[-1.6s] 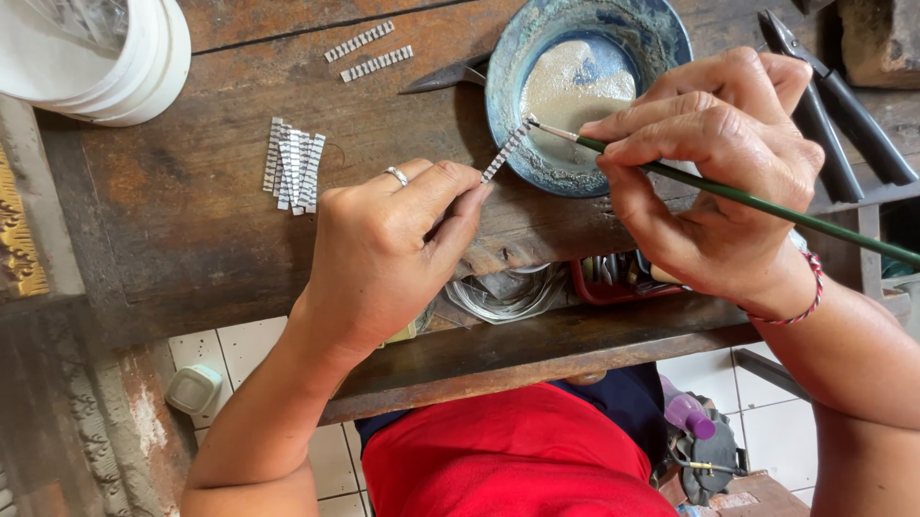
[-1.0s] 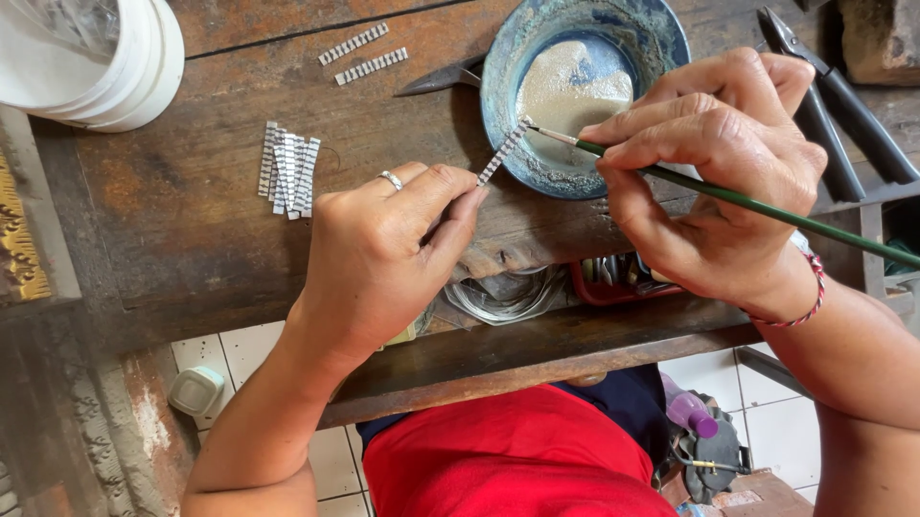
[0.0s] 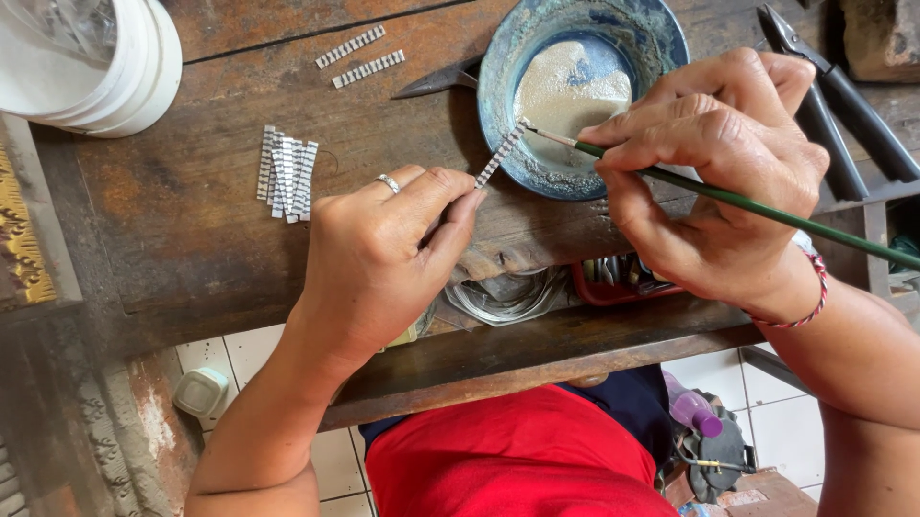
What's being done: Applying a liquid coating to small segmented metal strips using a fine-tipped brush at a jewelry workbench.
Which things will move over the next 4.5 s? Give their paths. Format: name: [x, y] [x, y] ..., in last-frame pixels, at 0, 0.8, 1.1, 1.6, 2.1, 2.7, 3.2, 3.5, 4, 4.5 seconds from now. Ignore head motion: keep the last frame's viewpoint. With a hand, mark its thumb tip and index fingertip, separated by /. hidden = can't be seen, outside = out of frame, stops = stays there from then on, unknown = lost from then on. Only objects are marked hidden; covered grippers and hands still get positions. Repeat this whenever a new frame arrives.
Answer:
green fine-tipped paintbrush: [726, 197] [817, 60] [801, 47] [791, 58] [791, 55] [758, 144] [748, 161] [762, 169] [751, 168] [750, 171]
right hand: [611, 143]/[617, 162] [728, 49]/[828, 10] [681, 55]/[725, 46] [660, 63]/[706, 52] [660, 65]/[710, 54] [640, 128]/[664, 141] [623, 143]/[650, 154] [650, 147]/[678, 162] [632, 146]/[653, 155] [623, 142]/[642, 155]

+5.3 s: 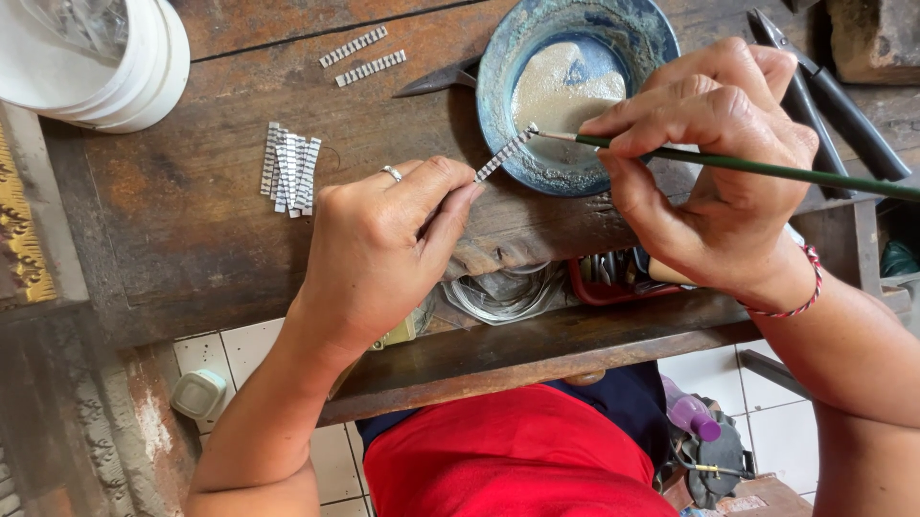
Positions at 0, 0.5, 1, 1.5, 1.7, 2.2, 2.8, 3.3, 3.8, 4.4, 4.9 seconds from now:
green fine-tipped paintbrush: [730, 162] [726, 160] [726, 164] [726, 164] [727, 164] [730, 166] [784, 36] [767, 56] [765, 47] [728, 188] [753, 184]
right hand: [610, 133]/[631, 147] [608, 133]/[627, 148] [610, 134]/[632, 150] [612, 137]/[631, 151] [611, 133]/[629, 149] [618, 138]/[638, 150] [681, 50]/[711, 38] [656, 60]/[684, 59] [657, 59]/[700, 54] [613, 145]/[633, 161] [619, 146]/[634, 161]

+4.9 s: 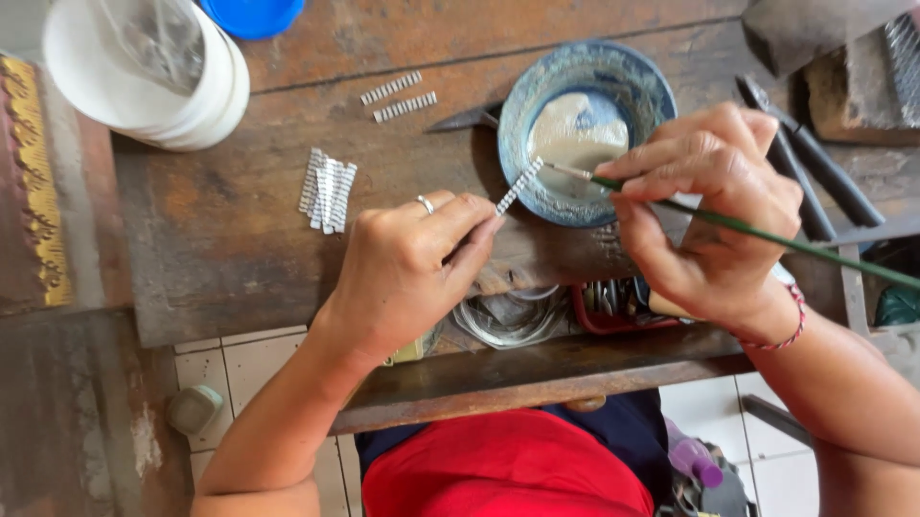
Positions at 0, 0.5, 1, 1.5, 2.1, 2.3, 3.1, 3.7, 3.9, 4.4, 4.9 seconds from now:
green fine-tipped paintbrush: [736, 224] [713, 236] [713, 237] [710, 251] [712, 252] [711, 250] stops
right hand: [622, 187]/[635, 201] [615, 192]/[626, 206] [620, 194]/[630, 209] [609, 200]/[613, 215] stops

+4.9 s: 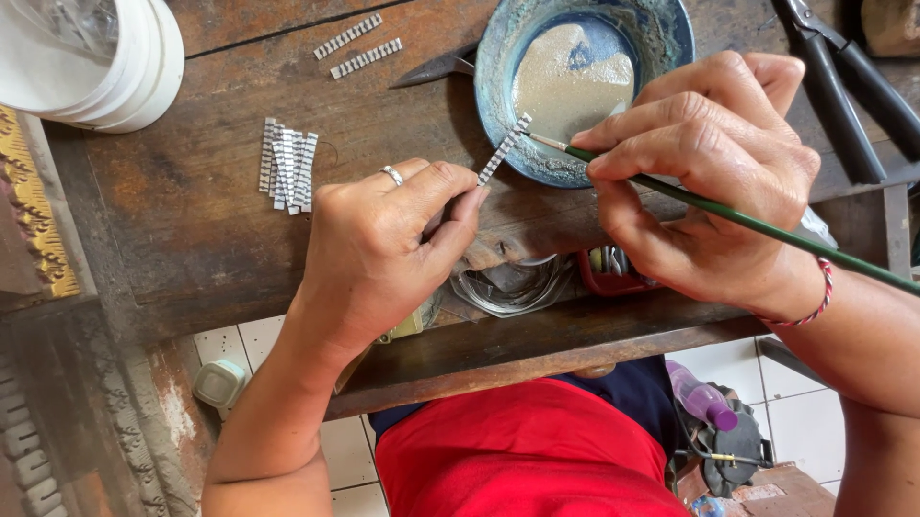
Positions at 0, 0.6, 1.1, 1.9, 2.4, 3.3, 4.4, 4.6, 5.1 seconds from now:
green fine-tipped paintbrush: [720, 210] [722, 211] [729, 199] [749, 145] [745, 150] [744, 151] [771, 38] stops
right hand: [601, 156]/[603, 174] [603, 155]/[604, 172] [616, 144]/[619, 166] [624, 130]/[653, 146] [617, 133]/[640, 153] [631, 129]/[664, 134] [662, 45]/[702, 43] [657, 52]/[700, 51] [659, 49]/[697, 54]

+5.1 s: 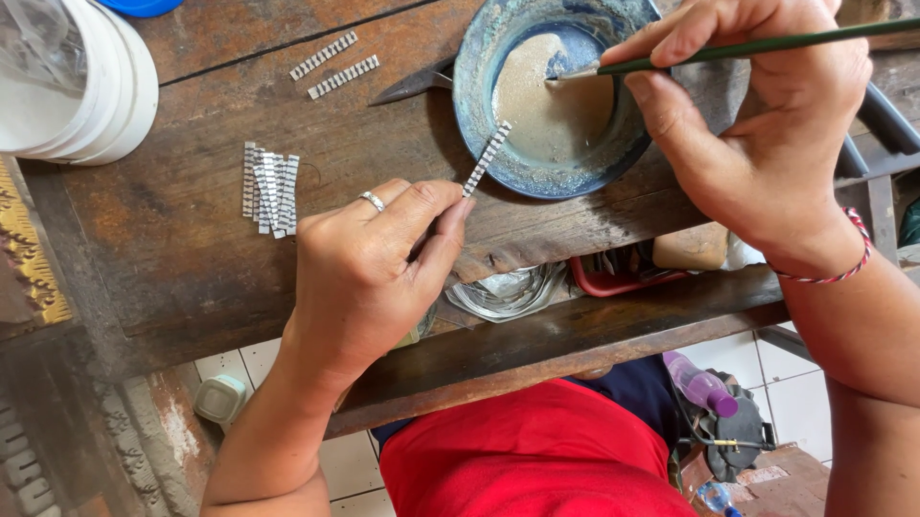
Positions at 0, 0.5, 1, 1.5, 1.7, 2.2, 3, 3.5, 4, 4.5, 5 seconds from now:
green fine-tipped paintbrush: [742, 49] [729, 97] [712, 236] [710, 251] [708, 251] [703, 250] [701, 251] [703, 252] [703, 250] [753, 132] [791, 82]
left hand: [453, 194]/[454, 200] [451, 195]/[454, 208] [447, 199]/[455, 216] [448, 201]/[454, 221] [449, 202]/[455, 219] [451, 201]/[456, 218] [451, 202]/[454, 219] [451, 202]/[454, 220] [451, 202]/[454, 219] [458, 203]/[461, 219] [460, 208]/[462, 222]
right hand: [634, 57]/[672, 62] [644, 111]/[676, 101] [590, 197]/[597, 205] [581, 207]/[584, 209] [581, 205]/[579, 210] [583, 196]/[574, 210] [580, 203]/[574, 210] [578, 212]/[579, 216] [579, 210]/[580, 215] [653, 125]/[642, 124] [664, 103]/[705, 70]

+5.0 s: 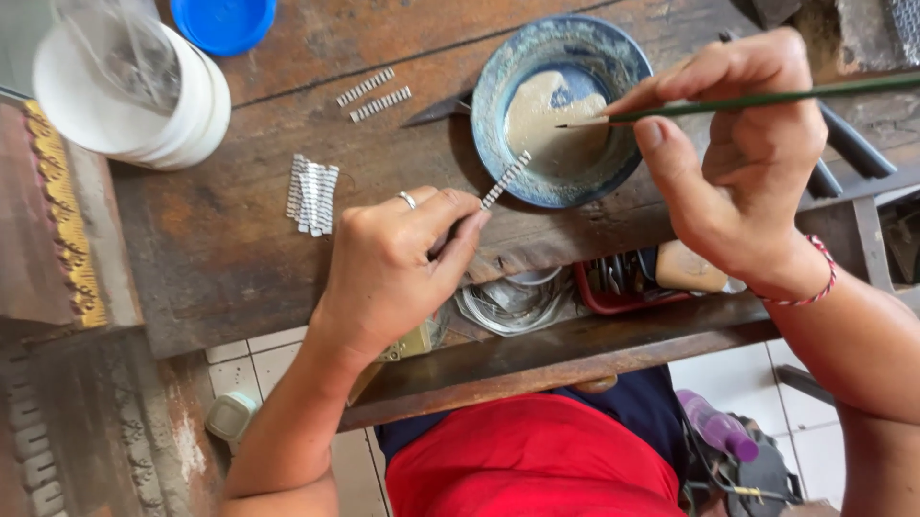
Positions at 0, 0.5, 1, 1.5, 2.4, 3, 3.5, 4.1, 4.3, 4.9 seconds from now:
green fine-tipped paintbrush: [747, 101] [696, 195] [688, 199] [687, 201] [730, 65] [720, 59] [717, 62] [709, 62] stops
right hand: [646, 118]/[678, 92] [589, 181]/[603, 190] [585, 186]/[592, 192] [581, 189]/[591, 194] [659, 73]/[679, 77] [658, 78]/[690, 66] [656, 78]/[690, 68] [660, 69]/[698, 50] [660, 66]/[684, 65] [652, 73]/[672, 74]

